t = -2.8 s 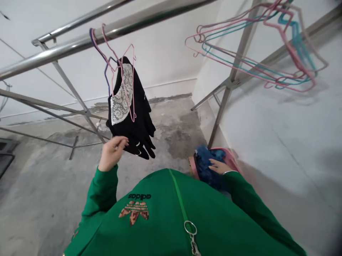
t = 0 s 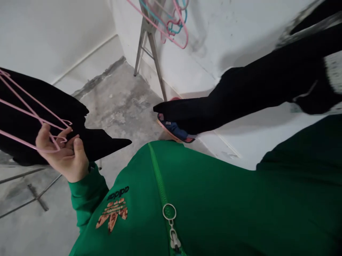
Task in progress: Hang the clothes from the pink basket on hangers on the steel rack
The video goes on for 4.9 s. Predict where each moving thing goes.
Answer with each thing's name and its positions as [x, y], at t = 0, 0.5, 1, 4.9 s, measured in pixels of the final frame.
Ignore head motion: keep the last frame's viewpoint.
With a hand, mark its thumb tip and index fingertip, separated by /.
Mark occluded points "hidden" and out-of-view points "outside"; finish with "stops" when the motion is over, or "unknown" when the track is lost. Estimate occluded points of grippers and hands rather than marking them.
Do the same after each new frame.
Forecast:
black top with silver studs: [53, 124] [53, 124] [70, 137] [180, 111]
pink hanger: [40, 108] outside outside hidden
pink hanger: [27, 124] outside outside hidden
left hand: [81, 139]/[51, 130] [89, 144]/[40, 129] [27, 127]/[1, 117] [149, 152]/[150, 152]

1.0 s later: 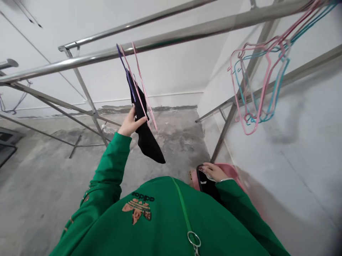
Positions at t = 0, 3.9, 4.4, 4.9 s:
black top with silver studs: [145, 132] [234, 180] [234, 182] [234, 185]
purple hanger: [130, 82] [225, 98] stops
left hand: [145, 117]/[139, 106] [177, 187]/[176, 187] [169, 193]/[169, 194] [182, 182]/[181, 186]

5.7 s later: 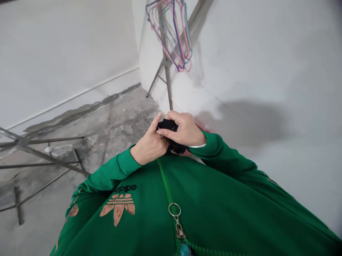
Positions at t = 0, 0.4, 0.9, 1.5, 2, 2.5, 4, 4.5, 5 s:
black top with silver studs: [171, 135] [154, 147] [76, 176] [88, 196] [140, 164] [153, 145] [153, 138] [148, 138] [146, 135]
purple hanger: [168, 39] [168, 39] [168, 39] [168, 39] [168, 39] hidden [140, 138] [151, 131] [150, 123]
left hand: [164, 140]/[173, 143] [150, 140]/[147, 126] [83, 131]/[79, 126] [96, 153]/[99, 146] [128, 151]/[129, 156] [138, 143]/[140, 145] [125, 130]/[127, 127] [102, 146]/[101, 142] [113, 142]/[111, 132]
right hand: [157, 131]/[165, 127] [151, 137]/[153, 121] [121, 118]/[114, 102] [119, 139]/[110, 138] [146, 54]/[150, 47] unknown

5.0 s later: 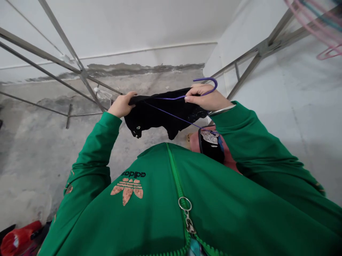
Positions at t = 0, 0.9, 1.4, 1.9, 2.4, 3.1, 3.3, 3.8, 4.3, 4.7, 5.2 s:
black top with silver studs: [160, 114] [176, 113] [173, 115] [179, 115] [168, 112] [166, 107] [166, 108] [165, 103] [169, 111] [167, 118] [165, 112]
purple hanger: [179, 105] [189, 105] [197, 94] [222, 131] [209, 113] [176, 91] [178, 90] [175, 83] [187, 99] [184, 99] [189, 97]
left hand: [134, 106]/[138, 96] [156, 106]/[160, 99] [147, 100]/[152, 91] [164, 119]/[172, 105] [150, 103]/[162, 101] [134, 91]/[137, 82] [133, 91]/[134, 81] [131, 88]/[133, 75] [135, 94]/[141, 84] [127, 97]/[140, 89] [117, 92]/[120, 82]
right hand: [183, 98]/[187, 103] [186, 101]/[186, 103] [208, 92]/[203, 98] [196, 85]/[195, 78] [205, 76]/[202, 73] [205, 115]/[203, 111] [203, 120]/[200, 118] [190, 125]/[188, 122] [234, 75]/[208, 77] [224, 64]/[212, 87] [210, 68]/[205, 89]

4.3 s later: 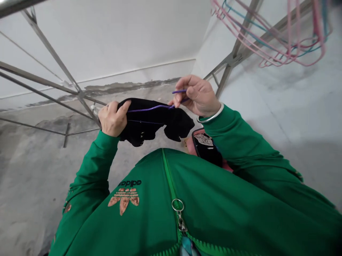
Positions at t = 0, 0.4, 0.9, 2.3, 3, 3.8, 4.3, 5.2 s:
purple hanger: [160, 110] [160, 109] [159, 108] [159, 108] [165, 105] [162, 101] [154, 105] [160, 93]
left hand: [123, 109]/[128, 101] [117, 112]/[128, 104] [108, 109]/[111, 100] [125, 120]/[125, 109] [140, 109]/[137, 108] [143, 102]/[137, 102] [132, 104]/[127, 103] [110, 114]/[111, 112]
right hand: [187, 90]/[176, 92] [178, 84]/[180, 99] [172, 87]/[175, 101] [168, 98]/[168, 108] [185, 82]/[182, 95] [176, 105]/[174, 92] [177, 115]/[173, 110] [192, 96]/[190, 99]

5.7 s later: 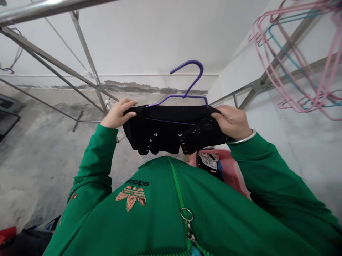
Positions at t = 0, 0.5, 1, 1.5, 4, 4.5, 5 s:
black top with white lace: [209, 164] [209, 164] hidden hidden hidden [211, 165] [195, 153]
black top with silver studs: [174, 129] [178, 138] [155, 132] [119, 108] [87, 91] stops
purple hanger: [181, 104] [179, 112] [107, 87] [52, 47] hidden hidden hidden
left hand: [135, 110]/[136, 105] [130, 106]/[129, 105] [100, 111]/[98, 106] [97, 140]/[101, 141] [181, 157]/[180, 159] [207, 159]/[214, 157] [202, 130]/[197, 134]
right hand: [211, 114]/[207, 115] [204, 138]/[191, 137] [141, 113]/[142, 117] [67, 78]/[76, 83] unknown

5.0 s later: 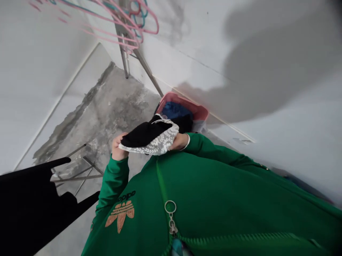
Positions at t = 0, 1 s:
black top with white lace: [152, 137] [54, 220]
left hand: [126, 140]/[131, 139] [44, 214]/[53, 194]
right hand: [167, 148]/[160, 142] [49, 230]/[38, 207]

